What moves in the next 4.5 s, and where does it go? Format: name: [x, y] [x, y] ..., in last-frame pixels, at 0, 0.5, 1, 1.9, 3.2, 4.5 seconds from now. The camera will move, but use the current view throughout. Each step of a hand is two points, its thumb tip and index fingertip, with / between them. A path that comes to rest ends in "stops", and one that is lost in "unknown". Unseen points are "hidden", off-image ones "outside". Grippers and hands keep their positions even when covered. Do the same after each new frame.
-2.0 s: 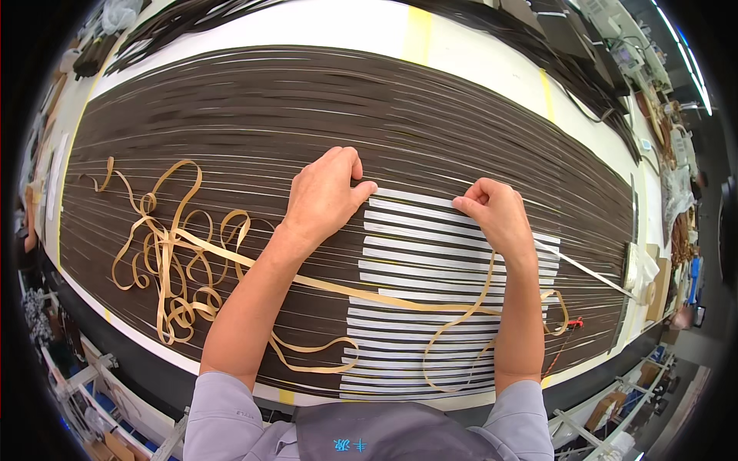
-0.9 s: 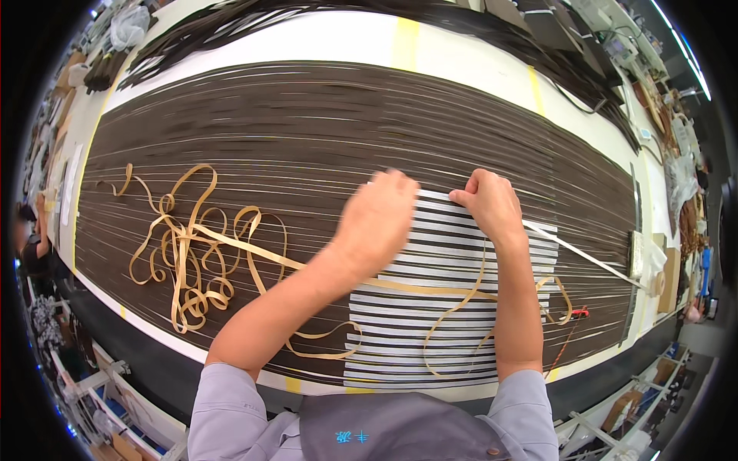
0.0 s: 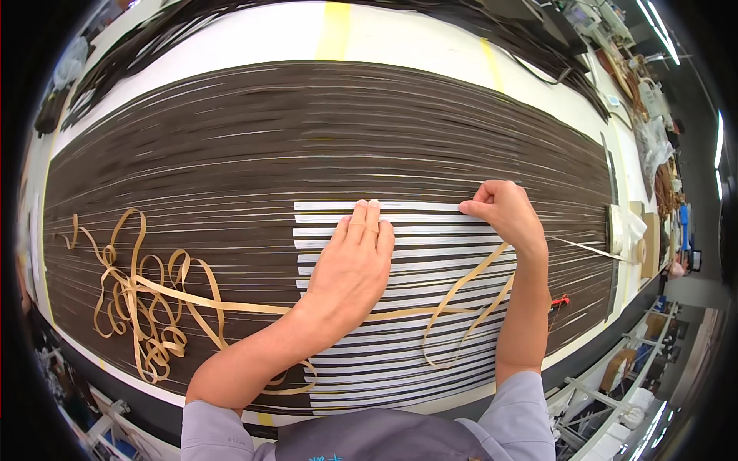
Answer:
white adhesive tape strip: [409, 206] [403, 203] [403, 198] [402, 200] [397, 188] [405, 187]
left hand: [371, 256]/[379, 220] [371, 257]/[380, 220] [431, 243]/[444, 215] [449, 243]/[461, 220] [471, 235]/[488, 219] [506, 242]/[515, 226]
right hand: [464, 207]/[480, 212] [460, 207]/[478, 212] [501, 209]/[515, 214] [508, 208]/[521, 215] [547, 209]/[558, 215] [564, 290]/[571, 293]

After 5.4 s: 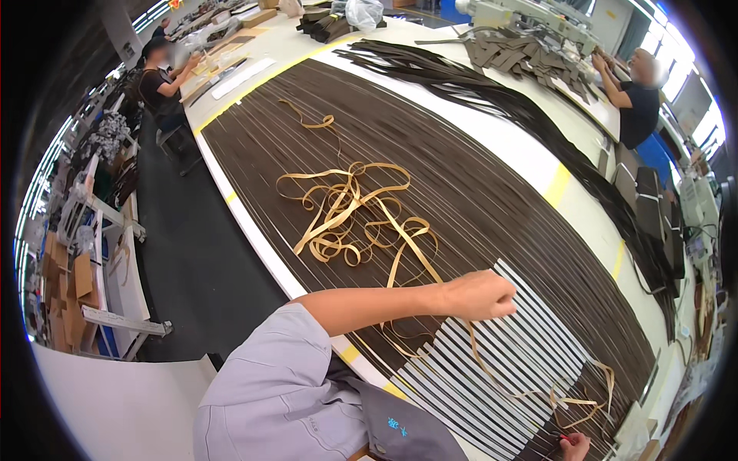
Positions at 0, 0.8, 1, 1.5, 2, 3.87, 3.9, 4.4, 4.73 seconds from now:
red-handled snips: [564, 437] [582, 390] [579, 375] [583, 367] [583, 366] [562, 438] stops
left hand: [512, 311]/[493, 311] [487, 284]/[474, 283] stops
right hand: [564, 439]/[570, 436] [580, 392]/[575, 394] [572, 380]/[570, 388] [577, 372]/[575, 382] [579, 370]/[577, 380] [557, 386]/[561, 385] [556, 387]/[560, 387] [535, 388]/[547, 383] [534, 383]/[533, 386]

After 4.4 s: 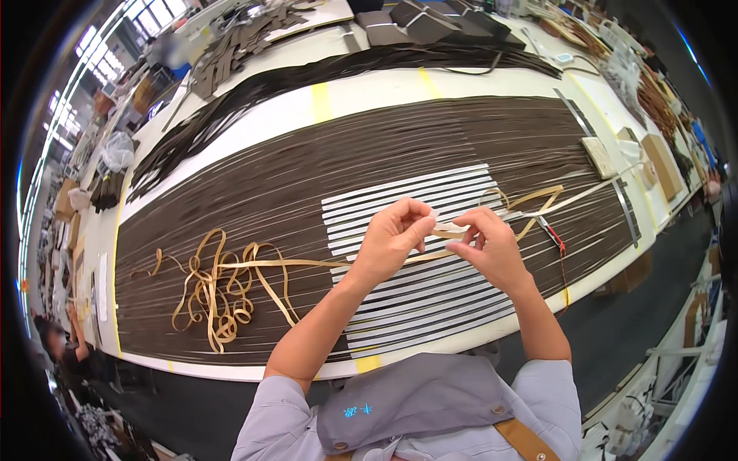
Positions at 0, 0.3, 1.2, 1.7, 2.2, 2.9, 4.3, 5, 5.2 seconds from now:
white adhesive tape strip: [447, 227] [445, 231] [448, 271] [377, 275] [364, 249] [344, 186] [358, 188] stops
left hand: [434, 221]/[435, 219] [442, 242]/[441, 227] [369, 317]/[375, 304] [371, 283]/[367, 272] [336, 249]/[331, 240] [322, 193]/[321, 193] stops
right hand: [454, 242]/[458, 227] [445, 241]/[449, 243] [483, 192]/[490, 203] [380, 271]/[383, 275] [379, 239]/[385, 238] [351, 180]/[360, 182] [384, 179]/[394, 179] [393, 181]/[403, 180] [392, 181]/[402, 180]

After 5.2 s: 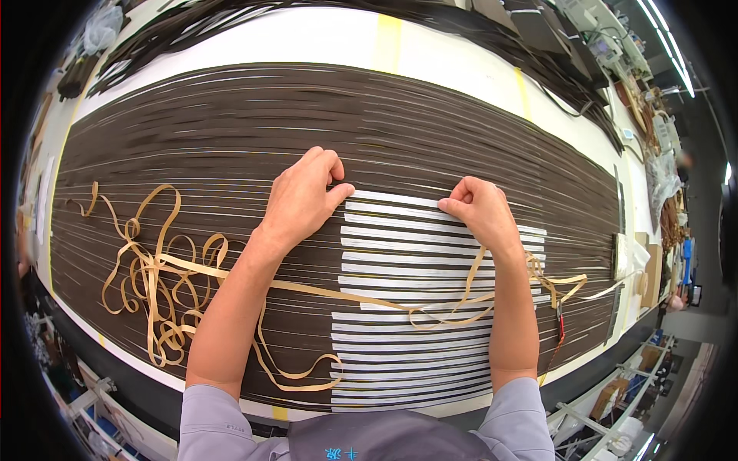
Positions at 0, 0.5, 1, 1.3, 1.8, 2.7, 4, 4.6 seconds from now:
white adhesive tape strip: [398, 199] [395, 197] [408, 199] [389, 191] [453, 207] [450, 205] [438, 203] [439, 202]
left hand: [347, 187]/[331, 180] [345, 186]/[330, 179] [365, 203]/[368, 193] [429, 231]/[437, 218] [417, 238]/[432, 219] [420, 239]/[433, 221] [472, 244]/[485, 226] [479, 244]/[494, 223]
right hand: [442, 204]/[455, 207] [440, 203]/[454, 208] [439, 207]/[457, 210] [438, 202]/[456, 200] [498, 216]/[509, 222] [494, 215]/[509, 222] [532, 222]/[544, 230] [562, 226]/[574, 234]

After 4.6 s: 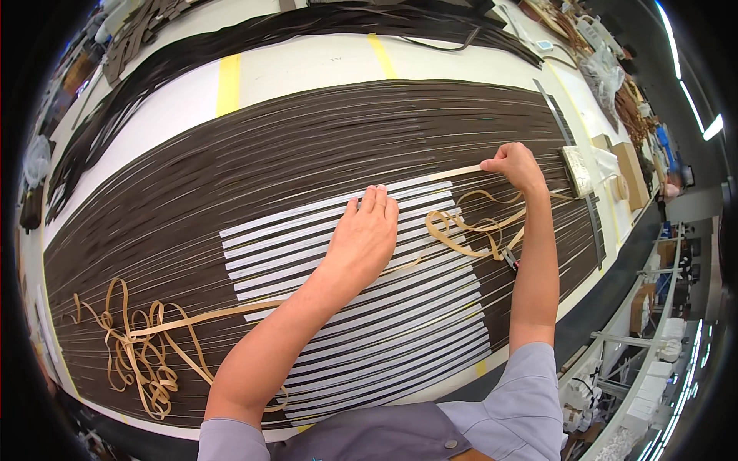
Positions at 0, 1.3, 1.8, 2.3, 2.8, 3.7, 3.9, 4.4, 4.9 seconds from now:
red-handled snips: [512, 262] [512, 262] [512, 262] [521, 259] [562, 267] [452, 187] [451, 186] hidden hidden
left hand: [377, 226]/[386, 199] [418, 209]/[425, 190] [379, 185]/[397, 150] [265, 219]/[272, 195] [261, 206]/[278, 188] [257, 214]/[271, 194] [259, 215]/[271, 194] [272, 213]/[277, 191] [135, 343]/[120, 327]
right hand: [483, 167]/[502, 170] [516, 164]/[529, 165] [536, 172]/[548, 169] [519, 264]/[525, 263] [561, 253]/[560, 257] [452, 187]/[464, 191] [452, 185]/[463, 189] [524, 204]/[525, 214] [528, 227]/[524, 227]

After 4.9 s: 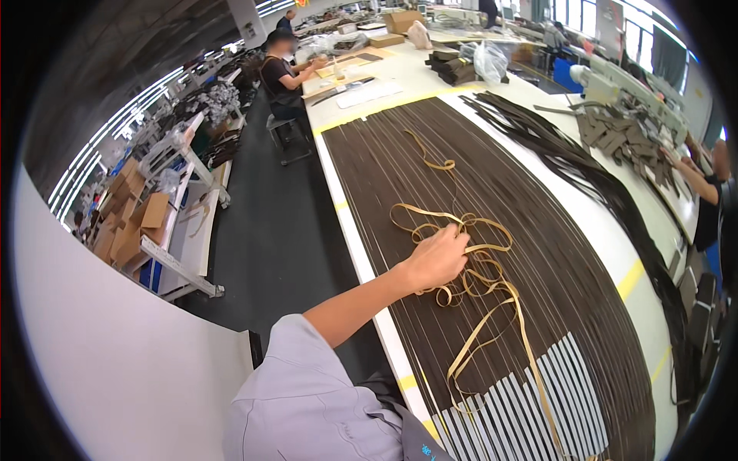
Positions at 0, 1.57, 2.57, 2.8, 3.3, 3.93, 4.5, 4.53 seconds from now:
tangled tan backing paper ribbon: [461, 248] [473, 237] hidden hidden hidden hidden hidden hidden
left hand: [480, 260]/[485, 241] [428, 196]/[429, 173] [475, 210]/[482, 187] [462, 204]/[468, 185] [445, 194]/[441, 187] [440, 197]/[436, 191] [433, 204]/[427, 194] [436, 205]/[428, 196]
right hand: outside [604, 460]/[606, 455] [592, 456]/[588, 457] [588, 460]/outside [581, 453]/[575, 456] [577, 454]/[571, 457] stops

